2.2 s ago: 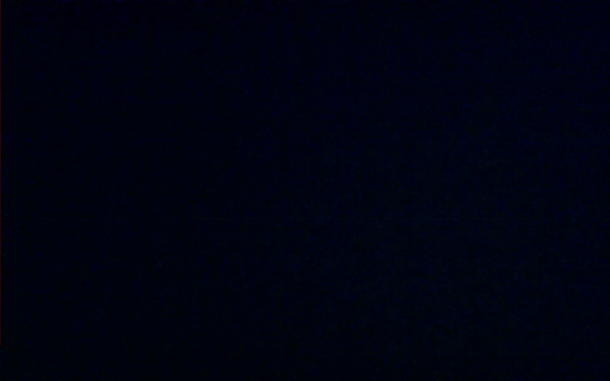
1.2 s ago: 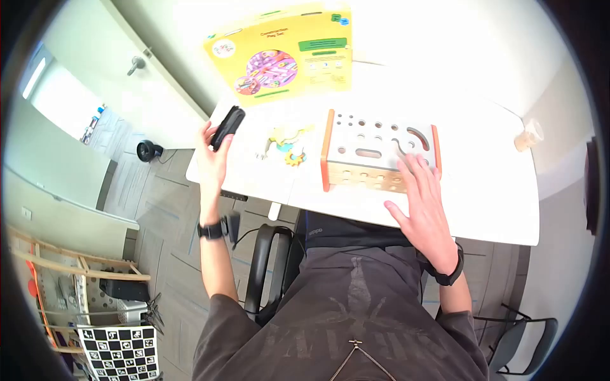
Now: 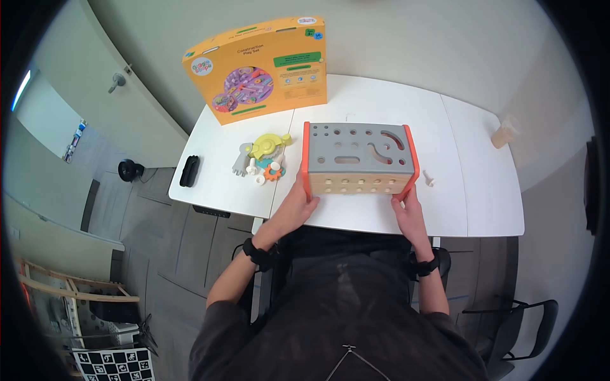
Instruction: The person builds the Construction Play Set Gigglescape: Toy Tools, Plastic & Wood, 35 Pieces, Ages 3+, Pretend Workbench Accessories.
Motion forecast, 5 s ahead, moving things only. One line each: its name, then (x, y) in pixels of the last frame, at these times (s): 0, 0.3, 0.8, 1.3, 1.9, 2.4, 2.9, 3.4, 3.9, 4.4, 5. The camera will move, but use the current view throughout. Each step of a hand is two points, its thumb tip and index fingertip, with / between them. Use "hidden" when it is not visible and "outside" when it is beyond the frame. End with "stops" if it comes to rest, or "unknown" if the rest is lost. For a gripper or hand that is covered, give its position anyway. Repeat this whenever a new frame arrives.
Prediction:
wooden toy toolbox with red ends: (359, 157) (375, 157) (400, 155) (484, 172) stops
white toy bolt: (252, 168) (252, 168) (252, 168) hidden hidden hidden (328, 159) (414, 213) (438, 209) (477, 167) (430, 212)
white toy nut: (260, 179) (260, 179) (260, 179) (260, 179) hidden hidden hidden (402, 223) (445, 220) (457, 210) (460, 211)
left hand: (316, 199)/(313, 168) (332, 183)/(322, 147) (360, 136)/(350, 123) (302, 157)/(300, 146) (325, 159)/(320, 150) (343, 173)/(340, 161) (352, 176)/(349, 170) (437, 223)/(430, 221) (452, 220)/(447, 216) (500, 183)/(496, 174) (492, 205)/(478, 193)
right hand: (395, 198)/(402, 179) (431, 185)/(434, 162) (455, 157)/(456, 142) (453, 201)/(455, 190) (434, 215)/(430, 211) (445, 223)/(440, 218) (430, 291)/(426, 285) (456, 243)/(460, 224) (454, 226)/(457, 216) (468, 218)/(466, 211) (469, 216)/(465, 205)

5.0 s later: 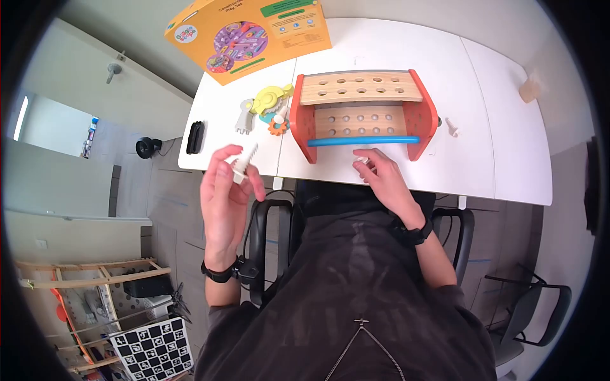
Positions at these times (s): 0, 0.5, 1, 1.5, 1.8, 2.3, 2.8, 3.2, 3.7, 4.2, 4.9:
white toy bolt: (243, 164) (255, 206) hidden hidden hidden hidden (321, 118) (323, 118) (322, 117) (325, 116) (327, 115)
white toy nut: (361, 160) (350, 151) (335, 129) (335, 117) (332, 119) (334, 117) (337, 117) (340, 115) (341, 113) (342, 113) hidden
left hand: (217, 162)/(240, 147) (236, 192)/(258, 192) (288, 114)/(295, 117) (299, 113)/(317, 113) (301, 111)/(320, 115) (312, 112)/(317, 124) (313, 116)/(315, 116) (312, 110)/(315, 124) (311, 113)/(317, 119) (315, 112)/(318, 116) (320, 112)/(324, 121)
right hand: (355, 167)/(358, 154) (350, 160)/(354, 146) (334, 139)/(338, 127) (334, 124)/(338, 111) (335, 126)/(335, 116) (339, 123)/(338, 114) (339, 122)/(338, 113) (339, 121)/(339, 113) stops

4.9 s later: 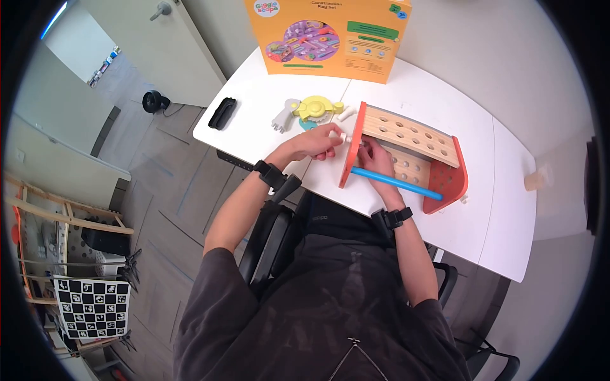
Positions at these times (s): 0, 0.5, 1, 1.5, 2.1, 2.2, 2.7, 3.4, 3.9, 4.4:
left hand: (341, 132)/(341, 143) (342, 130)/(342, 139) (343, 124)/(344, 133) (348, 133)/(348, 138) (350, 134)/(349, 139) (349, 133)/(348, 138) (353, 132)/(352, 138) stops

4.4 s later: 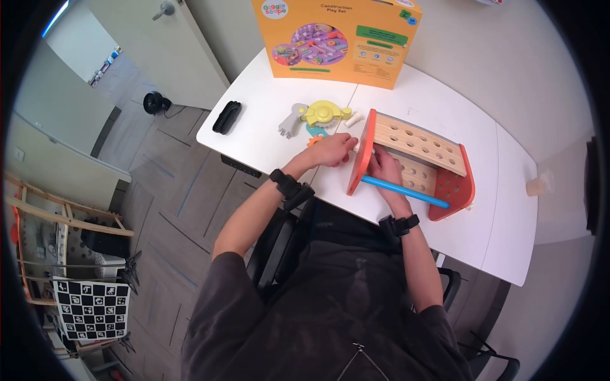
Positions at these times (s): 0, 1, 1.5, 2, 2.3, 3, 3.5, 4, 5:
wooden toy toolbox with red ends: (412, 161) (412, 161) (415, 166) (412, 169) (413, 151) (414, 146) (417, 141) stops
white toy bolt: (356, 148) (357, 147) (373, 152) (377, 155) hidden hidden hidden hidden hidden
white round-headed toy peg: (354, 120) (354, 120) hidden hidden hidden hidden hidden (397, 190) (392, 185)
left hand: (354, 142)/(353, 148) (354, 145)/(356, 147) (380, 132)/(367, 117) (378, 140)/(373, 119) (373, 153)/(365, 105) (352, 134)/(362, 121) (363, 112)/(357, 107) (390, 189)/(390, 175) (366, 172)/(368, 154)
right hand: (368, 152)/(369, 148) (368, 151)/(368, 147) (371, 197)/(372, 174) (473, 190)/(473, 178) (459, 196)/(465, 180) (440, 196)/(446, 186) (460, 197)/(477, 181) (416, 199)/(411, 189) (399, 184)/(389, 178)

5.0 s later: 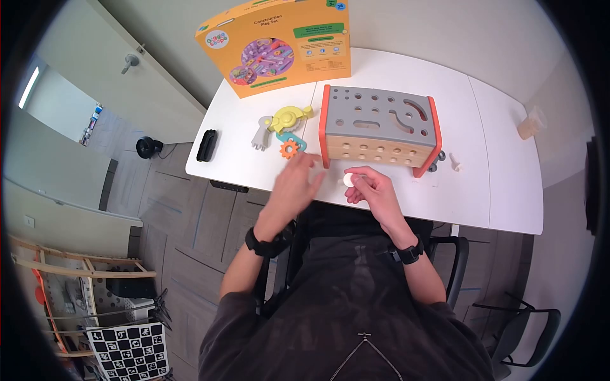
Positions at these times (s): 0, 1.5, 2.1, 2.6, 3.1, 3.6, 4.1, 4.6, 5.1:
wooden toy toolbox with red ends: (379, 127) (379, 127) (379, 127) (386, 118) (387, 115) (388, 114) (409, 107) (409, 107) (397, 113)
white round-headed toy peg: (350, 179) (389, 161) (388, 141) (390, 133) (391, 129) (392, 127) (408, 124) (425, 121) (393, 132)
orange toy gear: (289, 149) (389, 158) (382, 150) (385, 141) (386, 128) (389, 125) (406, 121) (425, 117) (399, 125)
left hand: (321, 174)/(318, 156) (363, 180)/(378, 151) (370, 166)/(375, 117) (376, 159)/(372, 114) (376, 146)/(371, 115) (374, 146)/(369, 115) (400, 150)/(415, 118) (475, 287)/(482, 282) (452, 248)/(473, 241)
right hand: (354, 177)/(344, 174) (382, 170)/(382, 156) (376, 163)/(378, 152) (378, 158)/(380, 144) (382, 147)/(382, 136) (382, 146)/(382, 134) (408, 161)/(408, 157) (450, 158)/(450, 153) (413, 145)/(409, 115)

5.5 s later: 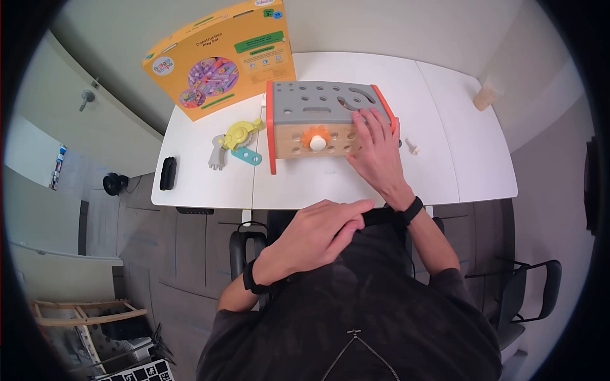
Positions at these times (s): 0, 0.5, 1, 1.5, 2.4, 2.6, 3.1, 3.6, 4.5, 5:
wooden toy toolbox with red ends: (329, 122) (311, 166) (327, 177) (336, 173) (345, 176) stops
white toy bolt: hidden hidden (310, 144) (319, 142) (324, 146) stops
white toy nut: hidden hidden (309, 140) (318, 138) (322, 142) stops
white round-headed toy peg: (317, 143) (347, 130) (358, 162) (357, 162) (359, 168) stops
orange toy gear: (316, 137) (350, 130) hidden hidden hidden hidden hidden hidden hidden hidden
gray toy bolt: (388, 153) (388, 153) (388, 153) (388, 153) (397, 137) (393, 139) (401, 126) (381, 138) (398, 180) (381, 196)
gray toy nut: (395, 142) (395, 142) (395, 142) (395, 142) (402, 130) (397, 129) (393, 138) (369, 156) (319, 171) hidden
left hand: (348, 225)/(366, 203) (284, 187)/(264, 157) (302, 191)/(298, 167) (311, 181)/(298, 154) (317, 159)/(321, 130) (320, 164)/(321, 132) (335, 164)/(334, 137) (373, 158)/(365, 159) (326, 179)/(319, 166) (334, 199)/(340, 188)
right hand: (351, 153)/(353, 114) (353, 183)/(361, 158) (364, 193)/(357, 197) (393, 163)/(397, 151) (402, 143)/(400, 136) (398, 148)/(396, 136) (395, 143)/(400, 123) (375, 163)/(381, 135) (403, 178)/(401, 181) (390, 190)/(383, 196)

